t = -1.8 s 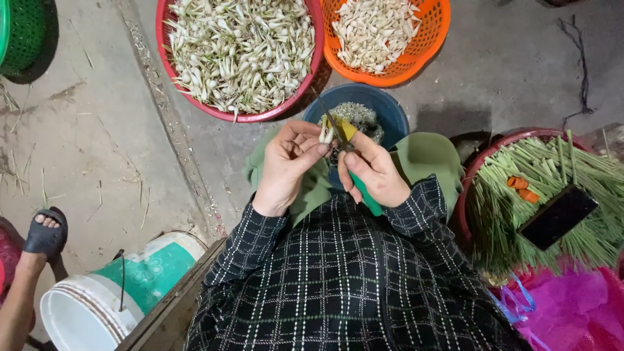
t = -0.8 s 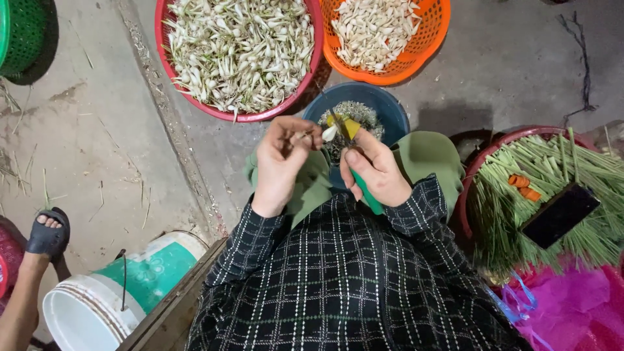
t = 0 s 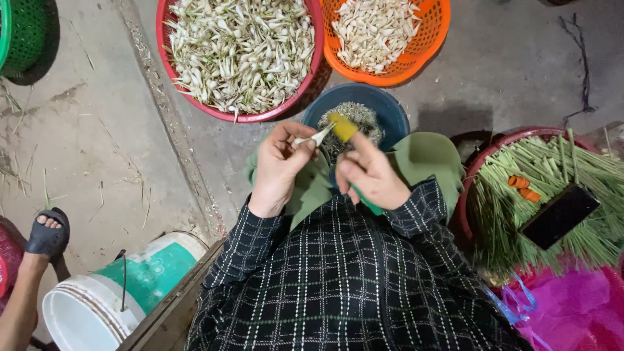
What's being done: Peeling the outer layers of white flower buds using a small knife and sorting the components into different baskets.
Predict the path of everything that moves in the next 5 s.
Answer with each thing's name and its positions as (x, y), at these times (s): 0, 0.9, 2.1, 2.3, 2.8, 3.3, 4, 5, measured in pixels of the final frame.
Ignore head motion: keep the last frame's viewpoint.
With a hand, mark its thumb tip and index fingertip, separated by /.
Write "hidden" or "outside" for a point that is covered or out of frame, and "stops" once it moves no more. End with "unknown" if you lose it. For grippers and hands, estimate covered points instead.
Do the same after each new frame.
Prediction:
small knife with green handle: (351, 170) (353, 156) (357, 156) (352, 158) (334, 156) (341, 162) (355, 154) (357, 151)
right hand: (342, 162)/(334, 123) (350, 156)/(337, 123) (352, 157)/(338, 128) (348, 159)/(336, 124) (337, 168)/(330, 129) (341, 168)/(329, 131) (353, 157)/(341, 126) (355, 153)/(341, 123)

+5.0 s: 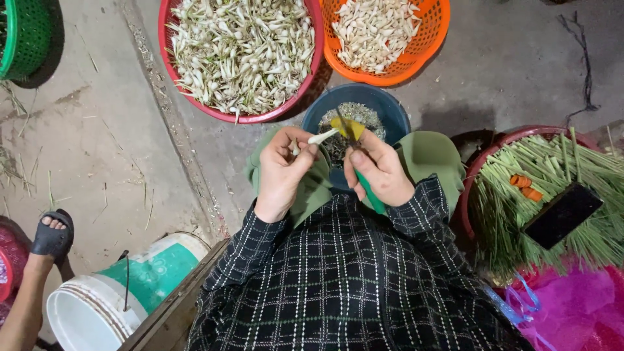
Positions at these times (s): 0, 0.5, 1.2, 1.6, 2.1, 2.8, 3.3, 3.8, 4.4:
small knife with green handle: (356, 151) (351, 147) (399, 132) (398, 136) (371, 158) (356, 151) (363, 142) (352, 152) (351, 151)
pair of white buds: (320, 137) (333, 134) hidden hidden hidden hidden hidden hidden hidden
slender white bud: hidden hidden hidden (372, 74) (351, 122) (340, 132) (346, 125) (349, 121) (352, 124)
left hand: (314, 144)/(315, 138) (335, 142)/(330, 138) (372, 8)/outside (369, 31)/outside (350, 132)/(351, 110) (335, 128)/(332, 123) (338, 130)/(334, 126) (333, 132)/(334, 121) (338, 134)/(334, 126)
right hand: (354, 154)/(340, 124) (352, 158)/(348, 123) (399, 132)/(406, 94) (397, 141)/(404, 103) (368, 152)/(366, 114) (356, 161)/(356, 126) (363, 153)/(363, 119) (353, 162)/(356, 125) (353, 161)/(355, 124)

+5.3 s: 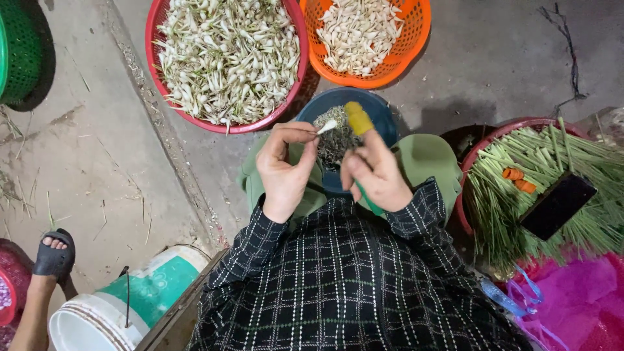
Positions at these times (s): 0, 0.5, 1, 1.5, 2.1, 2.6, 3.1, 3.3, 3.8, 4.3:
small knife with green handle: (355, 168) (349, 168) (348, 167) (343, 169) (346, 168) (346, 166) (342, 164) (348, 159) stops
left hand: (316, 136)/(315, 138) (318, 136)/(312, 138) (316, 136)/(311, 142) (313, 133)/(315, 125) (317, 135)/(312, 127) (318, 137)/(313, 130) stops
right hand: (350, 159)/(343, 126) (347, 160)/(339, 127) (344, 162)/(334, 127) (343, 166)/(330, 132) (344, 164)/(334, 128) (344, 164)/(334, 127) (341, 164)/(333, 130) (345, 155)/(329, 130) (344, 160)/(331, 130) (346, 156)/(335, 134)

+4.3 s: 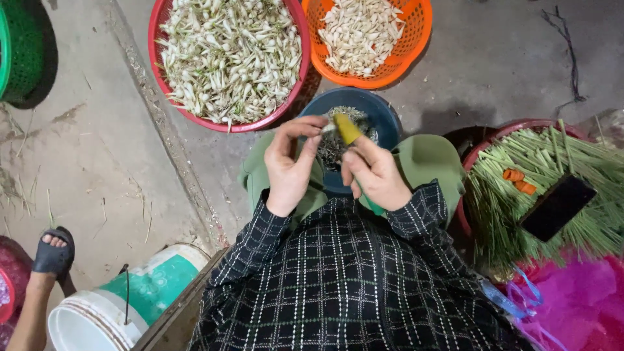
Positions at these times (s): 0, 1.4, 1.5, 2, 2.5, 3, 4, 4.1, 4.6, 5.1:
small knife with green handle: (351, 162) (396, 144) (393, 147) (380, 187) (365, 188) (316, 173) (323, 165) (325, 163) (315, 165) (319, 166)
plump white bud: hidden hidden hidden hidden hidden (296, 137) (302, 142) (310, 149) (300, 140) (304, 135)
left hand: (318, 132)/(319, 131) (319, 45)/(325, 16) (243, 53)/(245, 32) (218, 56)/(221, 45) unknown
right hand: (349, 155)/(337, 133) (394, 144)/(403, 108) (390, 148)/(400, 112) (376, 179)/(385, 139) (363, 188)/(358, 155) (319, 173)/(304, 141) (321, 161)/(310, 134) (322, 156)/(312, 133) (320, 169)/(307, 136) (319, 166)/(312, 134)

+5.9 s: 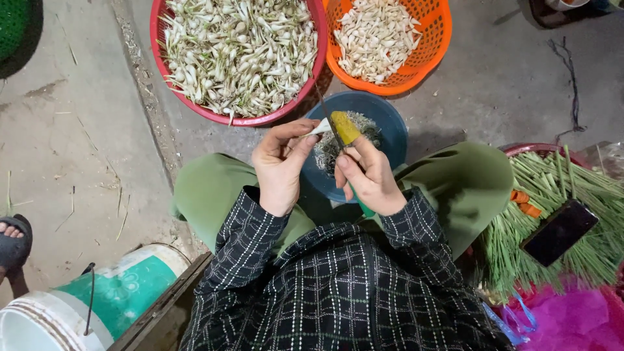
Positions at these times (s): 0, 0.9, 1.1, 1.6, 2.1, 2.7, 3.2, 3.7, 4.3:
small knife with green handle: (344, 153) (346, 154) (336, 161) (335, 156) (362, 153) (402, 136) (378, 153) (353, 163) (351, 153)
left hand: (313, 135)/(307, 127) (310, 130)/(306, 120) (311, 132)/(307, 123) (313, 129)/(310, 118) (344, 135)/(350, 129) (267, 49)/(261, 50) (274, 36)/(271, 32) (324, 133)/(324, 122) (324, 136)/(323, 126)
right hand: (341, 158)/(334, 129) (342, 156)/(333, 124) (335, 162)/(329, 127) (335, 161)/(324, 138) (364, 157)/(360, 140) (402, 132)/(403, 108) (379, 138)/(373, 107) (353, 159)/(346, 123) (352, 159)/(341, 122)

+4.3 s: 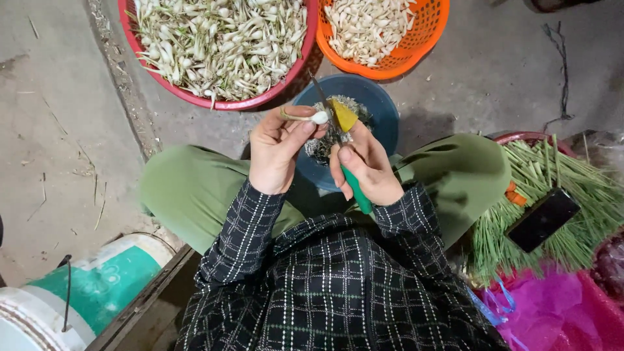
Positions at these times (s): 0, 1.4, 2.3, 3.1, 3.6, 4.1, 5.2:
white bud with long stem: (318, 117) (332, 112) (314, 116) (329, 114) (317, 120) (328, 111) (330, 112)
right hand: (342, 148)/(330, 108) (332, 148)/(339, 105) (331, 145)/(325, 127) (338, 146)/(336, 112) (335, 145)/(328, 128) (338, 147)/(334, 114) (340, 144)/(336, 113)

